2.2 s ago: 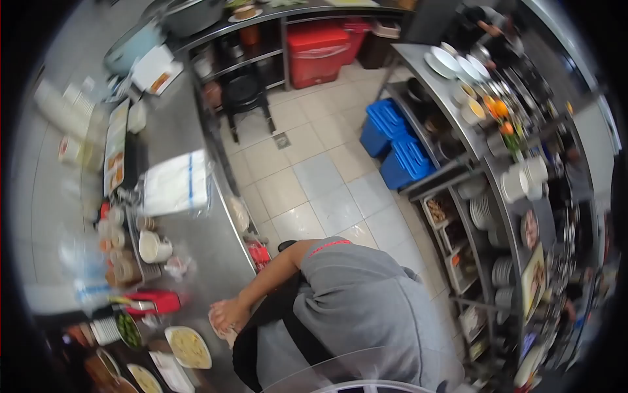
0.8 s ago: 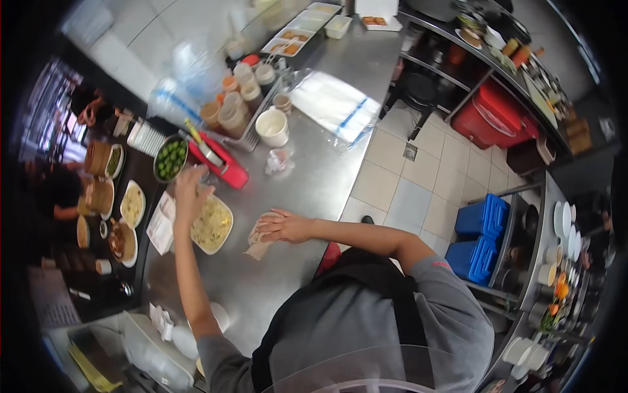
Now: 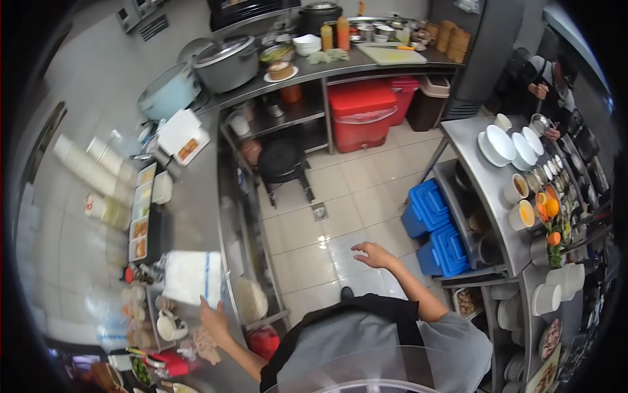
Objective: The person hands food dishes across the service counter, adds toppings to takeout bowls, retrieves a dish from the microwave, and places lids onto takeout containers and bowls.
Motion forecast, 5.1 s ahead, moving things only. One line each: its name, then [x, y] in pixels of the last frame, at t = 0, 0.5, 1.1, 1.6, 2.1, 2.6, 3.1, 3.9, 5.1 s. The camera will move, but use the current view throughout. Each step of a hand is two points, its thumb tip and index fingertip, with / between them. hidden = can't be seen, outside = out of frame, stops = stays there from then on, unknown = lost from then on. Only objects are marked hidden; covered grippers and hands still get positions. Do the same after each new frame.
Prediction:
bamboo dumpling steamer on white plate: [281, 72] [281, 72] [280, 72] [285, 70] [286, 81] [271, 199] [275, 349] outside outside
squeeze bottle of brown sauce: [142, 315] [142, 315] [142, 315] [142, 315] [142, 315] [142, 315] [142, 315] [116, 325] [118, 375]
left hand: [220, 304]/[203, 297] [305, 153]/[299, 146] [298, 156]/[287, 157] [308, 149]/[296, 155] [299, 131]/[287, 136] [265, 231]/[263, 219] [303, 376]/[283, 365] outside outside
right hand: [352, 258]/[349, 250] [315, 136]/[310, 130] [292, 76]/[291, 80] [291, 75]/[297, 79] [300, 83]/[300, 81] [274, 179]/[268, 184] [154, 309]/[150, 302] [121, 337]/[111, 323] [123, 380]/[109, 368]

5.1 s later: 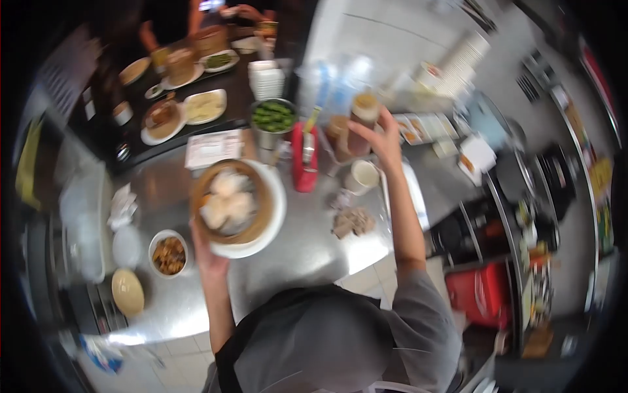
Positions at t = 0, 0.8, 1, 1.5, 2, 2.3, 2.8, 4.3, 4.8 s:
bamboo dumpling steamer on white plate: [235, 206] [159, 239] [151, 237] [133, 221] [161, 157] [193, 121] [221, 98] [228, 97] [228, 97]
white dish of fried rice: [204, 106] [204, 106] [204, 106] [202, 107] [188, 106] [183, 108] stops
squeeze bottle of brown sauce: [362, 123] [372, 138] [369, 137] [369, 137] [369, 137] [369, 137] [369, 137] hidden hidden
left hand: [193, 221]/[211, 205] [132, 264]/[145, 244] [126, 263]/[138, 244] [109, 242]/[122, 225] [131, 171]/[147, 159] [160, 133]/[176, 125] [184, 116]/[195, 119] [227, 112]/[225, 111] [450, 321]/[448, 321]
right hand: [352, 129]/[362, 105] [372, 141]/[383, 129] [305, 104]/[304, 88] [217, 109]/[215, 106] [202, 107]/[204, 101] [225, 99]/[217, 108] [234, 108]/[243, 97] [237, 135]/[236, 129] [413, 322]/[410, 319]

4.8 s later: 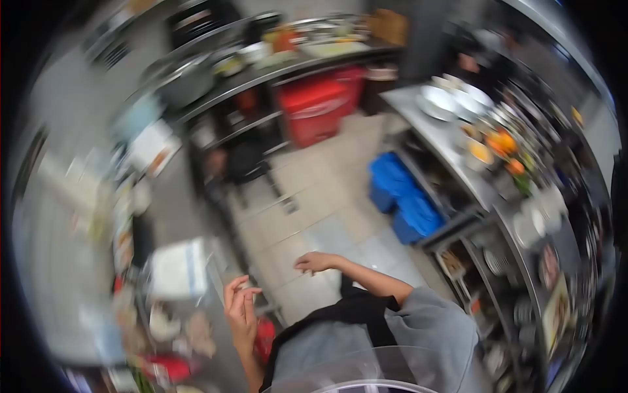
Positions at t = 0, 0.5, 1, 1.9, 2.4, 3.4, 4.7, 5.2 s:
crumpled brown napkin: [199, 334] [199, 334] [199, 334] [199, 334] [199, 334] [206, 344] [191, 335] [220, 350]
large white takeout bowl of dark braised food: outside outside outside outside outside outside [229, 354] [215, 331]
paper cup of pale brown meat: hidden [441, 84] [441, 84] [436, 77] [411, 126] [229, 385] stops
paper cup of orange food: hidden [452, 82] [452, 82] [447, 74] [422, 125] outside stops
left hand: [254, 292]/[257, 291] [368, 174]/[365, 165] [424, 71]/[424, 72] [447, 69]/[450, 67] unknown
right hand: [297, 271]/[297, 269] [396, 158]/[390, 159] [417, 107]/[412, 108] [411, 143]/[408, 146] unknown

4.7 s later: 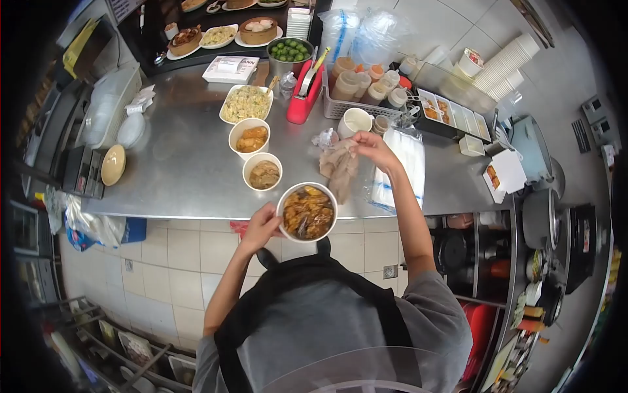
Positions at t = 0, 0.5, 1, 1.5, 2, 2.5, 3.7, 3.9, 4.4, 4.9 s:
crumpled brown napkin: [339, 167] [310, 189] [319, 181] [336, 170] [341, 175] stops
large white takeout bowl of dark braised food: [307, 212] [334, 202] [341, 204] [326, 198] [337, 190] [445, 158] [464, 145] [463, 145] [458, 146] [465, 146]
left hand: [278, 219]/[277, 218] [316, 199]/[314, 200] [325, 197]/[319, 201] [307, 210]/[307, 211] [331, 208]/[327, 202] [443, 163]/[442, 161] [461, 145]/[458, 147] [459, 146]/[456, 147] [452, 147]/[449, 148] [460, 149]/[457, 150]
right hand: [348, 154]/[348, 150] [320, 192]/[311, 190] [334, 180]/[326, 181] [358, 187]/[354, 182] [426, 125]/[426, 121] [477, 128]/[475, 128] [492, 142]/[491, 139] [491, 141]/[489, 138] [491, 131]/[490, 127] [490, 160]/[492, 154]

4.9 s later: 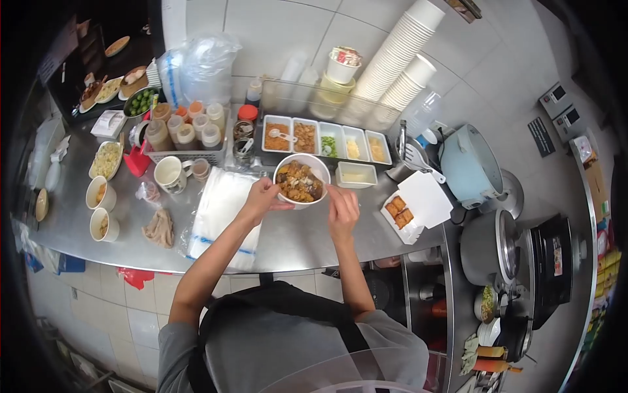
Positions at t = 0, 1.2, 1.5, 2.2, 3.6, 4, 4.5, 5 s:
large white takeout bowl of dark braised food: [301, 181] [78, 239] [76, 225] stops
paper cup of pale brown meat: [103, 225] [103, 225] [103, 225] [95, 223] [175, 125] [184, 110] [200, 103] [195, 107]
white measuring spoon: hidden hidden hidden [241, 115] [260, 119] [262, 118] [231, 77] [209, 83]
left hand: [278, 188]/[277, 190] [74, 256]/[77, 258] [88, 246]/[83, 246] [102, 224]/[75, 216] [175, 135]/[155, 89] [182, 122]/[166, 76] [196, 115]/[182, 74] [191, 118]/[171, 80]
right hand: [333, 196]/[331, 188] [107, 242]/[107, 231] [190, 141]/[200, 127] [240, 112]/[245, 111] [264, 113]/[264, 113] [270, 113]/[270, 113] [248, 66]/[248, 66] [222, 73]/[223, 72]

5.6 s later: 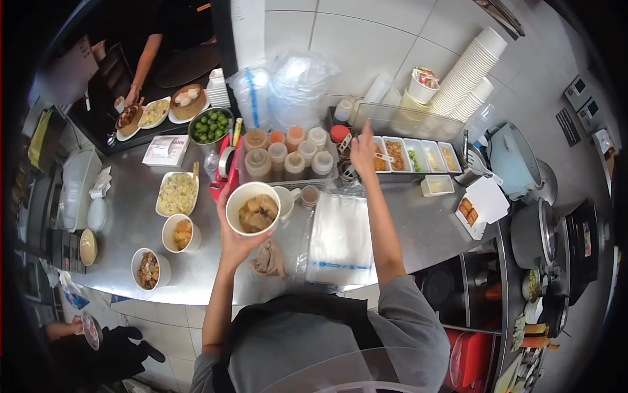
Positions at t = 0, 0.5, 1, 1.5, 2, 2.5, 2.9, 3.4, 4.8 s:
paper cup of pale brown meat: [253, 209] [230, 219] [240, 202] [232, 222] [228, 245] [227, 245] [227, 238] [228, 242] [246, 236]
squeeze bottle of brown sauce: [293, 165] [293, 165] [293, 165] [293, 165] [291, 164] [289, 162] [287, 161] [253, 233] [285, 169]
squeeze bottle of dark sauce: [322, 164] [318, 159] [269, 179] [301, 154] [327, 160] [318, 167] [308, 173] [292, 185] hidden
metal bowl of raw meat: [91, 331] [91, 331] [91, 331] [91, 331] [91, 331] [91, 331] [91, 331] [91, 331] [83, 297]
left hand: [274, 232]/[230, 186] [232, 247]/[186, 208] [240, 230]/[202, 190] [226, 254]/[191, 216] [231, 277]/[194, 248] [280, 273]/[279, 269] [213, 265]/[211, 269] [208, 262]/[209, 261] [107, 264]/[108, 268]
right hand: [351, 138]/[359, 131] [302, 171]/[321, 149] [259, 195]/[241, 183] [291, 175]/[295, 144] [310, 174]/[329, 154] [275, 177]/[304, 154] [280, 153]/[302, 130] [246, 253]/[234, 232] [277, 163]/[302, 149]

